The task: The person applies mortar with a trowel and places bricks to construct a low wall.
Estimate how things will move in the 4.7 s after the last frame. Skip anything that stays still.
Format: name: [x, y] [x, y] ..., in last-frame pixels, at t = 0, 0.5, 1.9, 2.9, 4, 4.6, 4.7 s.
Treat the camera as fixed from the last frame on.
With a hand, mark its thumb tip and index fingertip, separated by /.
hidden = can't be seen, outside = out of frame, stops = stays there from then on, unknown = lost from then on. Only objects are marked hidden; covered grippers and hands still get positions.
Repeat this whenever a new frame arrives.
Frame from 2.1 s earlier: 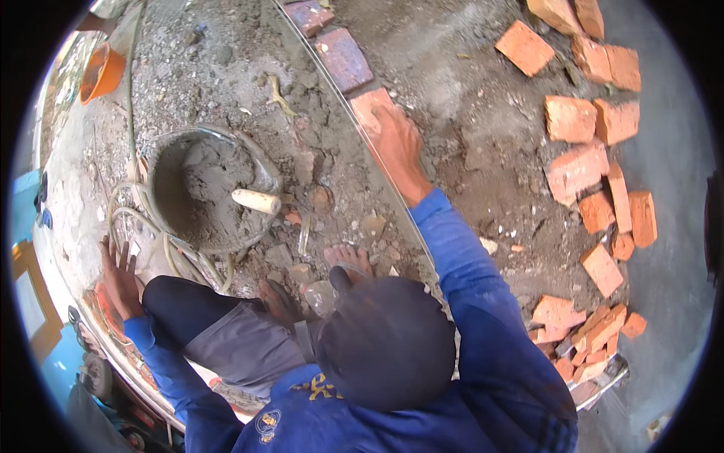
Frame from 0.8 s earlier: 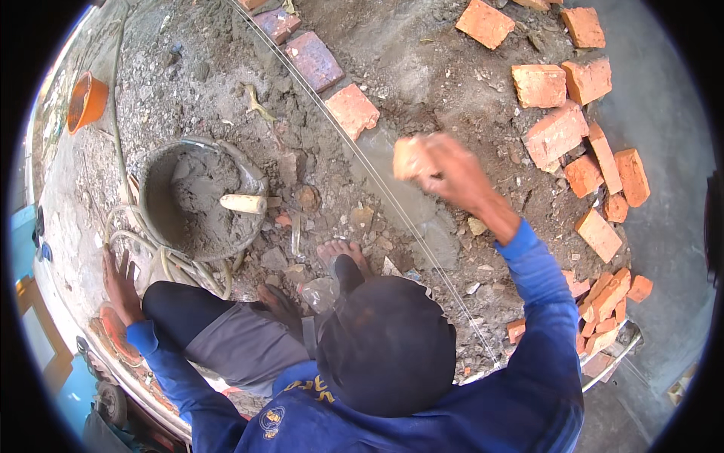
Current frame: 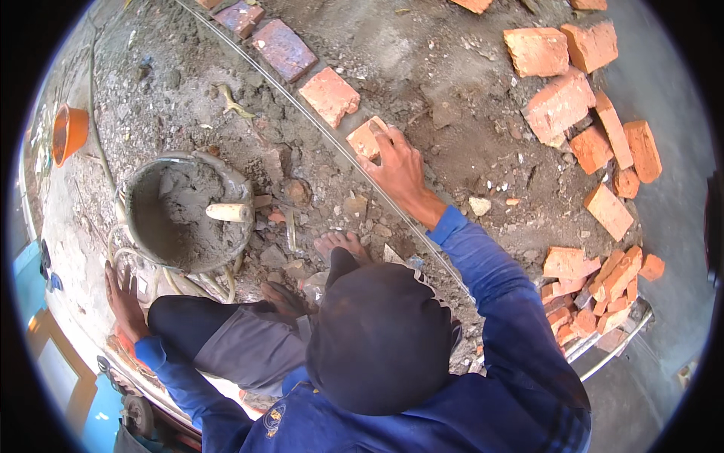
steel trowel with wooden handle: [218, 212] [218, 212] [218, 212] [218, 212] [196, 185] [260, 222] [248, 212]
left hand: [109, 273]/[110, 263] [117, 264]/[112, 249] [114, 271]/[114, 261] [126, 249]/[125, 236] [128, 194]/[154, 178] [134, 199]/[156, 184] [128, 200]/[151, 183]
right hand: [364, 163]/[377, 133] [368, 161]/[376, 130] [408, 208]/[418, 184] [420, 189]/[421, 176] [223, 189]/[219, 184] [264, 233]/[280, 225] [257, 222]/[270, 205]

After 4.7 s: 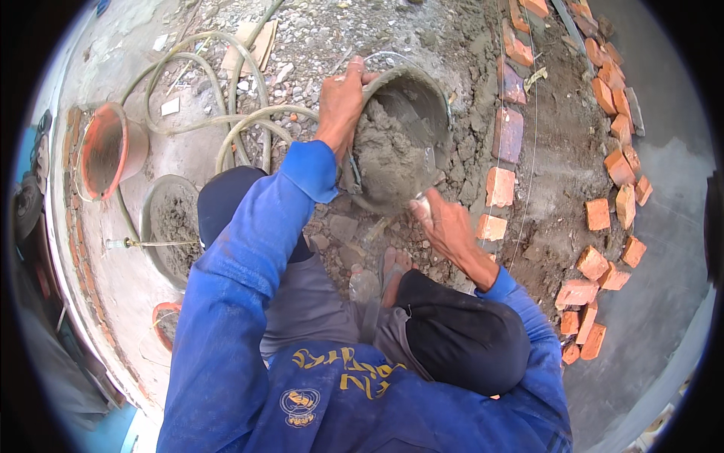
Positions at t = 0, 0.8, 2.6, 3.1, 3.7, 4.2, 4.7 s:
steel trowel with wooden handle: [409, 190] [371, 170] [432, 197] [555, 119] [510, 115] [525, 148] [394, 186]
dark mortar bucket: [396, 140] [389, 139] [376, 140] [376, 140] [376, 140] [386, 141] [396, 138]
left hand: [362, 56]/[382, 77] [351, 66]/[355, 72] unknown
right hand: [414, 205]/[425, 203] [389, 202]/[389, 201] [452, 231]/[445, 238] [546, 149]/[549, 154] [515, 129]/[509, 142] [530, 201]/[534, 199] [392, 208]/[402, 211]

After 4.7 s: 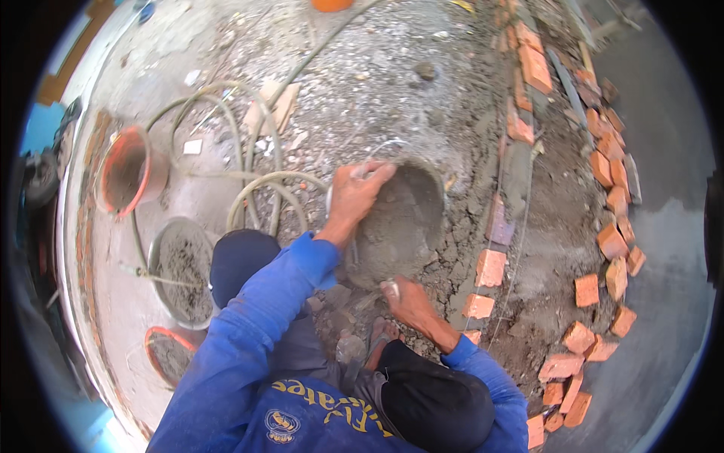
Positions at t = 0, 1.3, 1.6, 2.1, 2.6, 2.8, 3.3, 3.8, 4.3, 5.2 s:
steel trowel with wooden handle: [387, 263] [509, 226] [514, 211] [507, 238] [509, 243] [520, 311] [456, 183] [455, 227] [441, 293] [442, 259]
dark mortar bucket: [390, 221] [388, 219] [391, 219] [386, 219] [387, 217] [386, 221] [380, 223] [376, 223] [382, 223] [387, 223]
left hand: [386, 169]/[382, 168] [365, 161]/[360, 171] [365, 160]/[360, 172] [376, 161]/[370, 166] [377, 160]/[371, 162] [369, 161]/[365, 163] [350, 163]/[348, 166] [348, 159]/[347, 165] [349, 156]/[348, 159] [360, 162]/[357, 160]
right hand: [383, 284]/[393, 286] [513, 252]/[514, 256] [512, 228]/[507, 239] [517, 260]/[522, 258] [520, 256]/[527, 258] [529, 333]/[536, 330] [453, 198]/[441, 207] [451, 245]/[439, 250] [447, 326]/[446, 327] [450, 295]/[455, 291]

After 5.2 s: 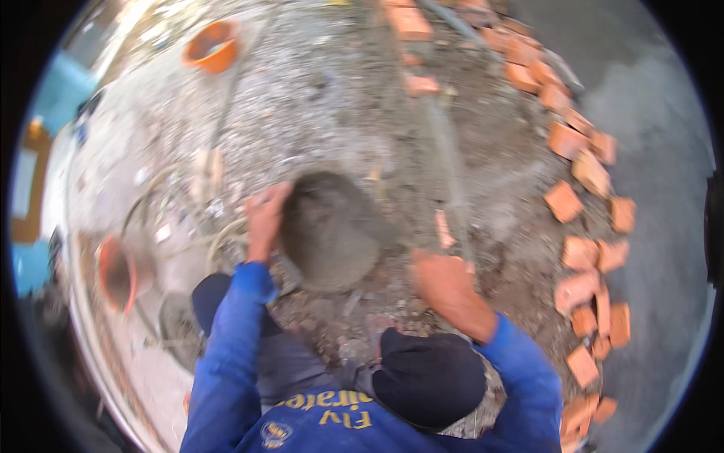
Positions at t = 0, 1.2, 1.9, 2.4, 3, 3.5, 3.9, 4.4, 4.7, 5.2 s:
steel trowel with wooden handle: [390, 240] [362, 244] [362, 244] [362, 244] [362, 244] [362, 244] [362, 244] [377, 226] [334, 224] [353, 268]
dark mortar bucket: [329, 230] [302, 225] [312, 233] [316, 231] [316, 228] [315, 233] [312, 233] [326, 228] [324, 230] [316, 233]
long pinkish-red brick: hidden [572, 279] [470, 205] [433, 130] [429, 122] [434, 125] [432, 128] [439, 126] stops
left hand: [281, 189]/[282, 189] [252, 183]/[256, 177] [264, 190]/[265, 198] [267, 192]/[267, 204] [269, 191]/[271, 202] [273, 192]/[276, 206] [272, 191]/[274, 203] [288, 188]/[290, 193] [298, 188]/[300, 190] [286, 196]/[288, 196]
right hand: [412, 270]/[417, 264] [567, 280]/[584, 294] [467, 212]/[486, 189] [427, 138]/[438, 123] [427, 135]/[436, 116] [430, 134]/[437, 118] [446, 122]/[452, 119] [401, 239]/[404, 230] [359, 239]/[367, 231] [359, 276]/[373, 271]

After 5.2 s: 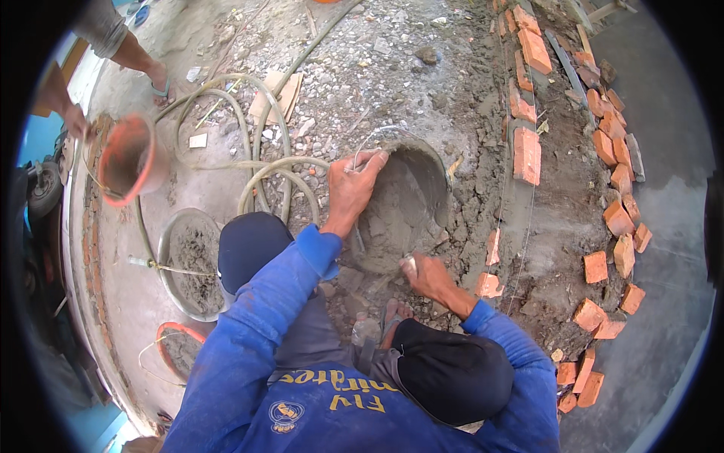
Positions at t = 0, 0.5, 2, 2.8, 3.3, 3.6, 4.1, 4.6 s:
steel trowel with wooden handle: [402, 249] [433, 223] [458, 239] [510, 227] [517, 299] [455, 240] [444, 254] [383, 210]
dark mortar bucket: [396, 204] [406, 204] [410, 209] [410, 208] [405, 209] [407, 205] [389, 200] [391, 208]
left hand: [384, 155]/[379, 154] [397, 160]/[393, 160] [360, 142]/[359, 148] [346, 136]/[345, 139] [349, 141]/[345, 141] [369, 143]/[367, 146] [368, 147]/[364, 150] [341, 137]/[343, 134]
right hand: [405, 259]/[416, 258] [466, 248]/[478, 245] [485, 289]/[478, 292] [528, 258]/[520, 262] [513, 334]/[510, 335] [459, 274]/[461, 274] [447, 299]/[453, 290] [583, 320]/[573, 316]

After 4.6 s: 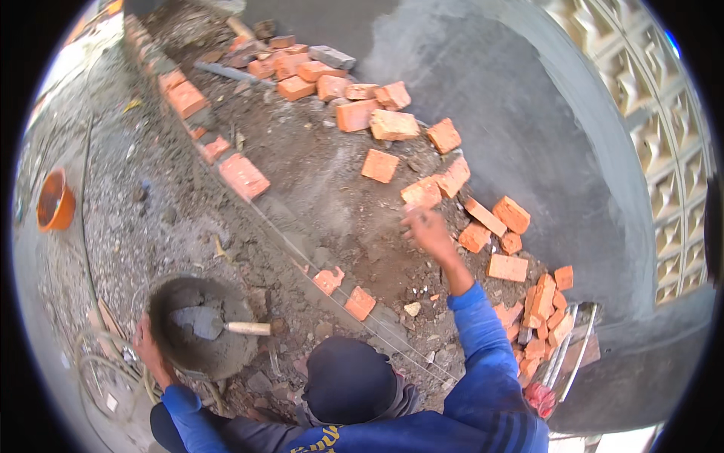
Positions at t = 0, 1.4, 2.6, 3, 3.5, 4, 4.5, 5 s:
steel trowel with wooden handle: [217, 324] [217, 324] [217, 324] [226, 312] [298, 265] [276, 299] [256, 256] [304, 310]
long pale yellowish brick: [394, 125] [291, 222] [278, 218] stops
left hand: [141, 319]/[143, 314] [106, 372]/[86, 369] [108, 374]/[95, 367] [119, 338]/[106, 330] [119, 333]/[107, 323] stops
right hand: [403, 211]/[398, 215] [290, 234]/[290, 204] [245, 256]/[244, 247] [257, 320]/[264, 311] [299, 289]/[306, 283] [301, 325]/[306, 316] [270, 279]/[274, 285] [318, 331]/[328, 327]

